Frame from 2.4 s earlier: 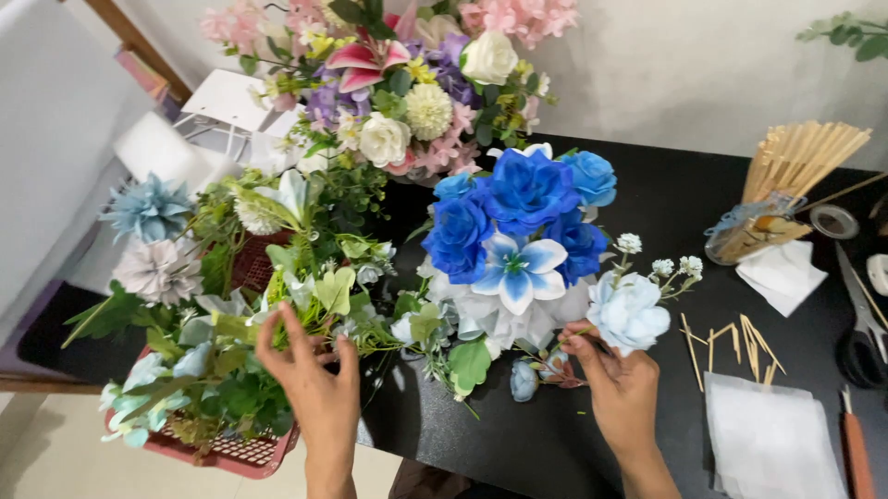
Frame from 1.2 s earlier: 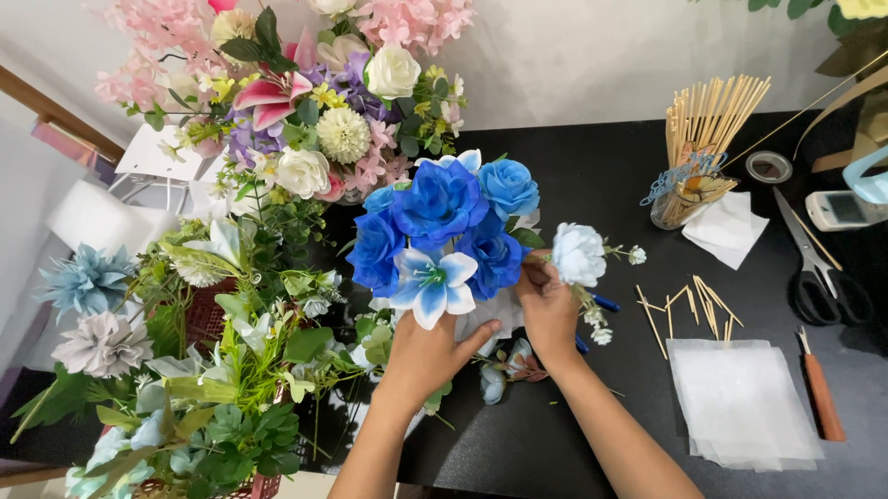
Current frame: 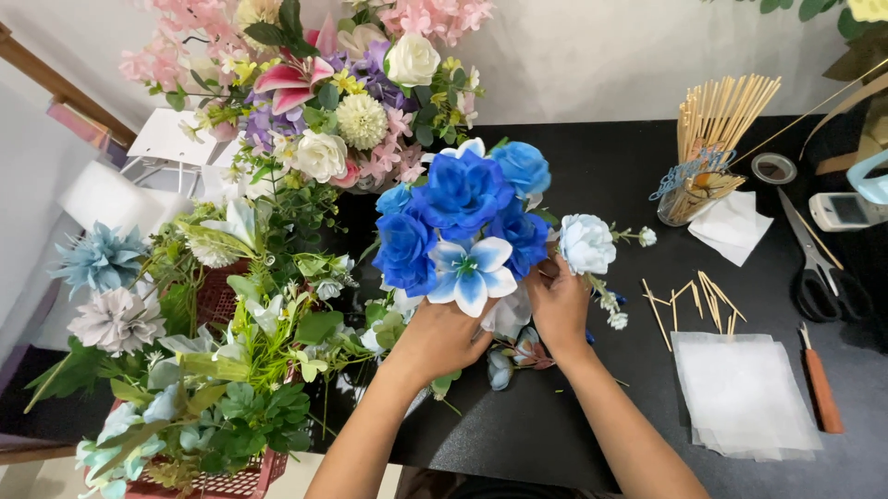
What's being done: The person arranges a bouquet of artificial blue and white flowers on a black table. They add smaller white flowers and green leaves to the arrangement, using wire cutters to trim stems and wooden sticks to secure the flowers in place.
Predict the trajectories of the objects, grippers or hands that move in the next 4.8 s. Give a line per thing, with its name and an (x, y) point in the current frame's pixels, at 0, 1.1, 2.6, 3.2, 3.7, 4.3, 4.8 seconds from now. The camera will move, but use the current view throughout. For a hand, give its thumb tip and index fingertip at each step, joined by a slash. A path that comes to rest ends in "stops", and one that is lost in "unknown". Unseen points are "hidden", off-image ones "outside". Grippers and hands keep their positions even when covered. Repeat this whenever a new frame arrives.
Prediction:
pale blue flower with small white buds: (586, 244) (571, 225) (548, 211) (552, 217) (547, 225) (543, 224) (533, 222)
left hand: (498, 325)/(500, 295) (515, 330)/(485, 310) (499, 327)/(482, 314) (510, 329)/(487, 315) (508, 327)/(477, 325) (508, 326)/(469, 329) (509, 327)/(468, 328)
right hand: (521, 253)/(524, 259) (526, 254)/(519, 253) (514, 245)/(511, 242) (505, 251)/(515, 252) (509, 246)/(514, 236) (519, 244)/(530, 261) (511, 241)/(528, 265)

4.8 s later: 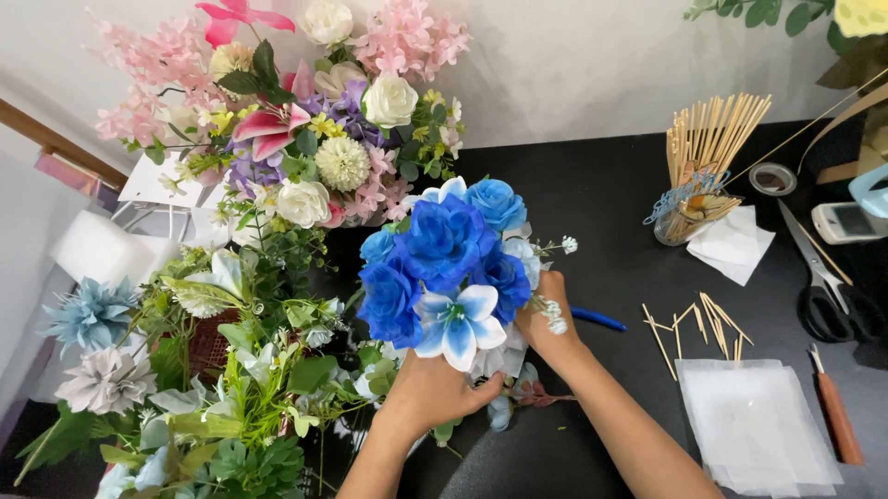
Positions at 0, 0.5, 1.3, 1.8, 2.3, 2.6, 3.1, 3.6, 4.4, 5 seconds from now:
pale blue flower with small white buds: (522, 261) (528, 268) (533, 255) (534, 266) (542, 294) (542, 294) (542, 289) (546, 288) (539, 286) (533, 290)
left hand: (502, 375)/(460, 377) (492, 378)/(477, 360) (498, 378)/(473, 368) (506, 371)/(473, 341) (489, 372)/(447, 378) (489, 368)/(442, 380) (496, 371)/(468, 324) (493, 367)/(456, 361) (489, 379)/(500, 343) (486, 389)/(501, 347)
right hand: (501, 280)/(520, 306) (514, 294)/(532, 309) (522, 285)/(512, 285) (551, 301)/(547, 267) (581, 227)/(569, 219) (520, 264)/(506, 240) (517, 299)/(516, 257) (512, 283)/(514, 274) (514, 313)/(512, 289) (499, 307)/(497, 296)

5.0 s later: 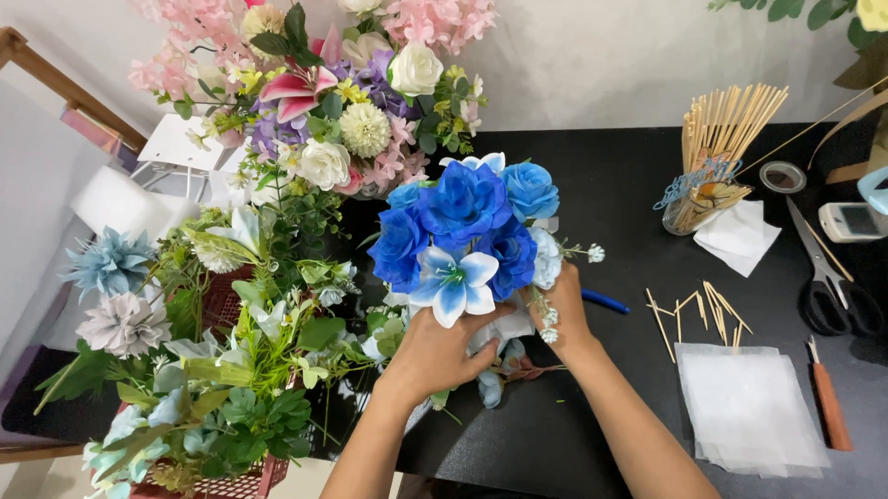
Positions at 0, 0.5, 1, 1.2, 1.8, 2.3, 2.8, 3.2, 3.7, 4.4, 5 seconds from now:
pale blue flower with small white buds: (544, 258) (549, 254) (561, 238) (553, 245) (561, 241) (559, 245) (541, 246) (548, 241) (544, 247) (551, 245) (551, 242)
left hand: (494, 345)/(511, 307) (495, 341)/(510, 305) (498, 342)/(507, 307) (495, 342)/(496, 312) (493, 341)/(491, 312) (492, 341)/(484, 323) (494, 340)/(485, 326) (493, 341)/(501, 306) (489, 341)/(486, 320) (520, 328)/(510, 287) (521, 319)/(504, 276)
right hand: (510, 272)/(509, 261) (513, 259)/(512, 259) (522, 259)/(518, 270) (532, 279)/(525, 294) (525, 268)/(520, 251) (526, 270)/(518, 255) (519, 260)/(518, 240) (516, 267)/(521, 242) (504, 275)/(514, 246) (568, 257)/(560, 238) (519, 277)/(521, 271)

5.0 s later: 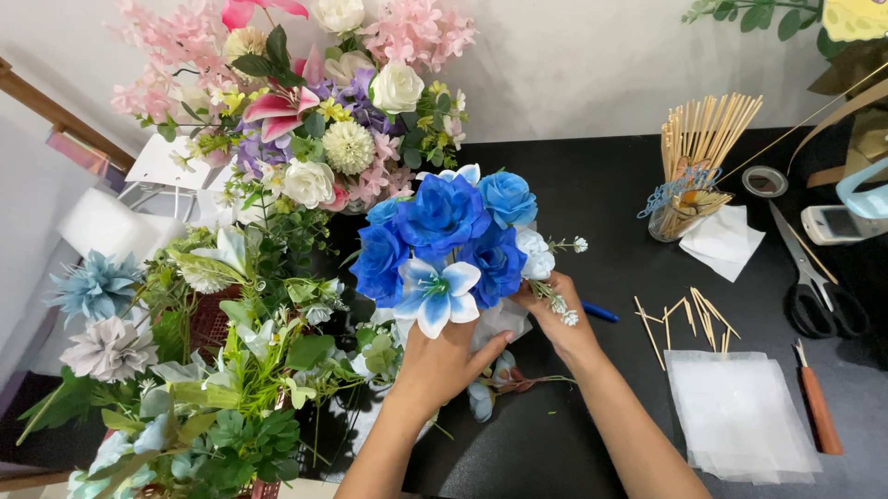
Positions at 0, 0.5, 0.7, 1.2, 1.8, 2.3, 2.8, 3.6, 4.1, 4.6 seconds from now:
pale blue flower sprig with green leaves and white blossoms: (372, 358) (372, 358) (372, 358) (372, 358) (356, 359) (397, 399) (461, 380) (411, 357) (386, 378) (427, 387)
left hand: (505, 335)/(488, 291) (505, 343)/(490, 284) (499, 343)/(492, 292) (309, 353)/(309, 333) (281, 394)/(289, 373) (222, 422)/(224, 393) (428, 403)/(419, 380) (395, 398)/(400, 394) (392, 414)/(385, 394) (421, 397)/(420, 378)
right hand: (504, 291)/(506, 285) (502, 285)/(503, 264) (512, 283)/(507, 274) (557, 327)/(570, 325) (378, 385)/(373, 366) (416, 408)/(421, 382) (465, 389)/(474, 360) (425, 390)/(421, 378) (399, 414)/(410, 401) (441, 405)/(443, 350)

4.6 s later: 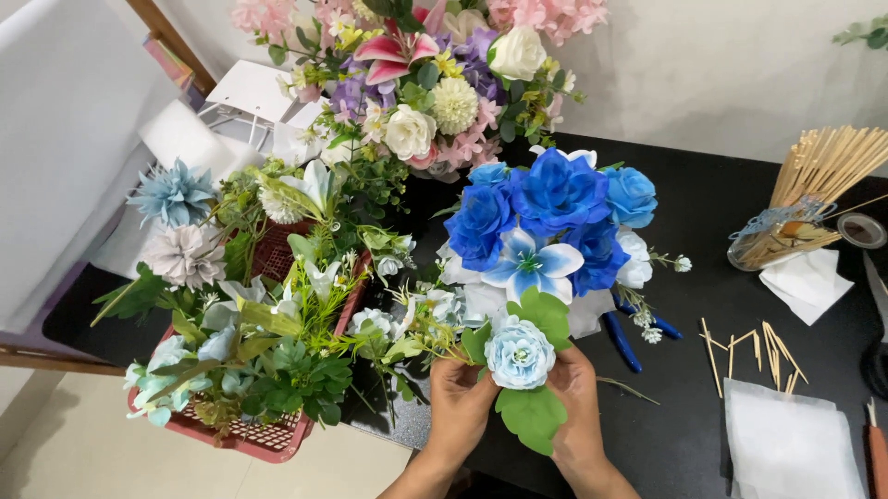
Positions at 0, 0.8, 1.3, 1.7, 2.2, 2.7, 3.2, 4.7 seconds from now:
pale blue flower sprig with green leaves and white blossoms: (518, 353) (533, 327) (525, 320) (537, 327) (529, 320) (492, 319) (507, 305) (490, 308)
left hand: (513, 361)/(512, 343) (510, 351)/(509, 344) (504, 355)/(486, 350) (520, 370)/(493, 374) (501, 362)/(483, 335) (488, 352)/(471, 319) (515, 371)/(511, 356) (503, 367)/(509, 388)
right hand: (529, 373)/(529, 323) (543, 367)/(532, 334) (516, 354)/(523, 313) (527, 358)/(535, 317) (539, 348)/(532, 313) (508, 355)/(510, 333) (517, 335)/(520, 312) (509, 352)/(505, 348)

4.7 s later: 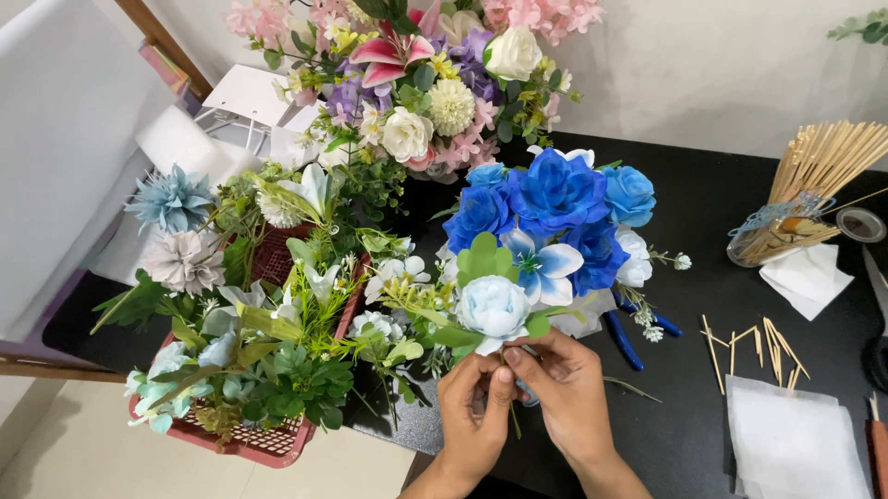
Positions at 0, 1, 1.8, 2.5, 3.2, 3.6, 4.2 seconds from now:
pale blue flower sprig with green leaves and white blossoms: (491, 308) (503, 314) (511, 321) (502, 344) (543, 302) (567, 267) (583, 252)
left hand: (505, 368)/(511, 388) (505, 380)/(519, 400) (492, 378)/(496, 362) (497, 390)/(482, 359) (546, 373)/(534, 345) (554, 320)/(555, 318) (568, 279)/(566, 281)
right hand: (511, 351)/(507, 348) (510, 373)/(500, 364) (515, 374)/(513, 367) (508, 420)/(506, 394) (544, 378)/(548, 357) (556, 342)/(569, 318) (573, 314)/(572, 304)

